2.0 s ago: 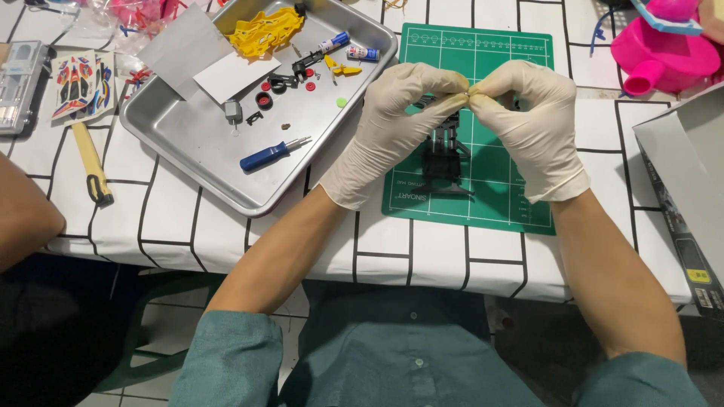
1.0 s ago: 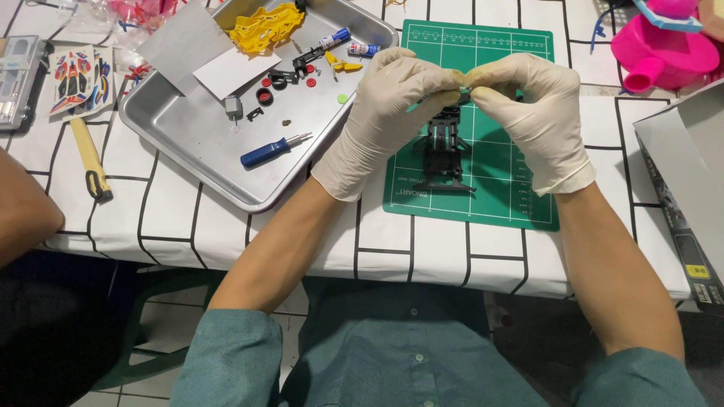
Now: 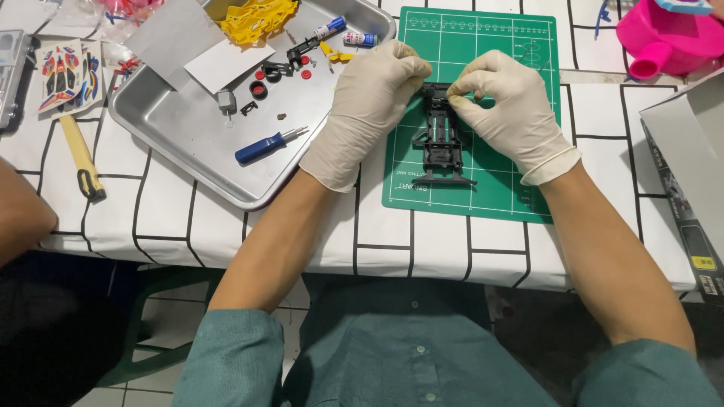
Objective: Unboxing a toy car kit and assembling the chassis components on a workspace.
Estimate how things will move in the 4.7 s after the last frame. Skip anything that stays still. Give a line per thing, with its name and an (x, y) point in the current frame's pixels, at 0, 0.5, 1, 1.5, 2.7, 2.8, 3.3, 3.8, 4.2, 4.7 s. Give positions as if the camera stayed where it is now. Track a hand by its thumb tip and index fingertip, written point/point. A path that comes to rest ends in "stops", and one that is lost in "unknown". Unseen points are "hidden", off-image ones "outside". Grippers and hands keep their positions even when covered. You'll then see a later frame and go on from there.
left hand: (422, 78)/(427, 68) (427, 108)/(430, 94) (430, 119)/(439, 95) (432, 121)/(439, 100) (432, 119)/(439, 89) (433, 119)/(440, 90) (433, 118)/(441, 94) (434, 108)/(443, 88) (437, 82)/(449, 50) (287, 20)/outside
right hand: (447, 93)/(452, 93) (447, 97)/(448, 94) (447, 101)/(449, 97) (451, 103)/(450, 98) (453, 104)/(451, 99) (455, 102)/(451, 99) (460, 95)/(456, 91) (462, 89)/(455, 83) (463, 86)/(458, 44) (478, 84)/(480, 16)

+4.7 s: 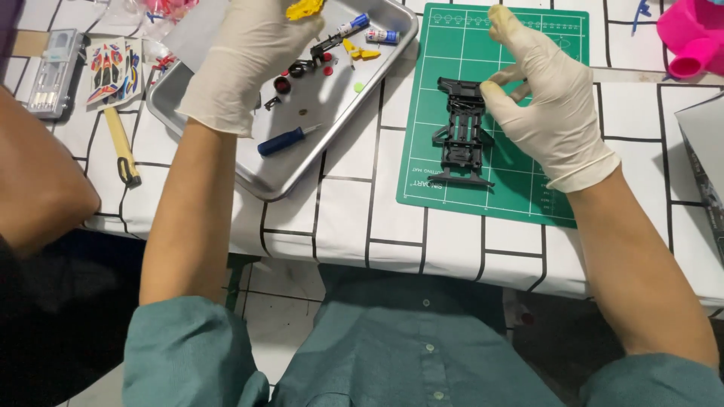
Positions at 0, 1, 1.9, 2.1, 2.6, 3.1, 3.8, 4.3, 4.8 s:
black plastic cover piece: (326, 45) (326, 45) (326, 45) (328, 48) (389, 45) (493, 40) (477, 66) (472, 90) (469, 90)
left hand: (310, 18)/outside (295, 49)/(293, 35) (311, 56)/(311, 43) (315, 38)/(313, 37) (332, 23)/(337, 24) (485, 38)/(479, 50) (443, 31)/(455, 35) (458, 90)/(462, 76) (446, 97)/(458, 85)
right hand: (496, 80)/(498, 11) (507, 62)/(500, 68) (500, 69)/(502, 79) (502, 70)/(503, 79) (504, 67)/(502, 78) (490, 68)/(516, 43) (491, 75)/(490, 63) (483, 103)/(479, 91) (480, 102)/(477, 94)

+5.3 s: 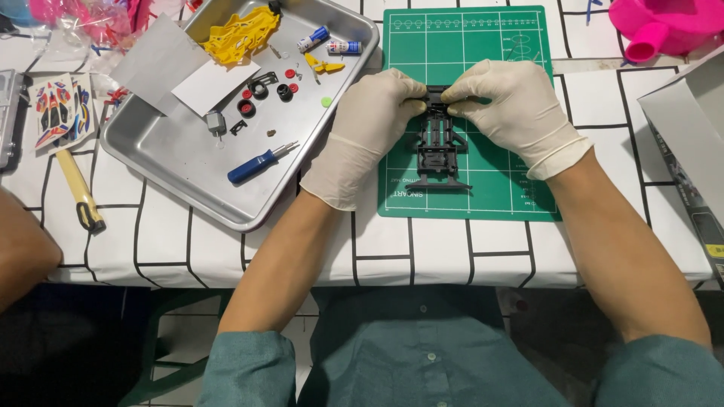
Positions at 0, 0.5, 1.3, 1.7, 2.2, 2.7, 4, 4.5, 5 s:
left hand: (423, 104)/(424, 90) (422, 104)/(423, 92) (422, 105)/(424, 102) (412, 106)/(421, 93) (403, 99)/(407, 101) (422, 106)/(429, 93) (415, 101)/(425, 92) (413, 92)/(421, 81) (422, 104)/(420, 88)
right hand: (449, 107)/(443, 97) (450, 103)/(442, 96) (447, 105)/(441, 99) (447, 104)/(442, 97) (444, 102)/(441, 96) (446, 100)/(443, 93) (449, 98)/(447, 88) (460, 93)/(450, 83) (452, 102)/(446, 84)

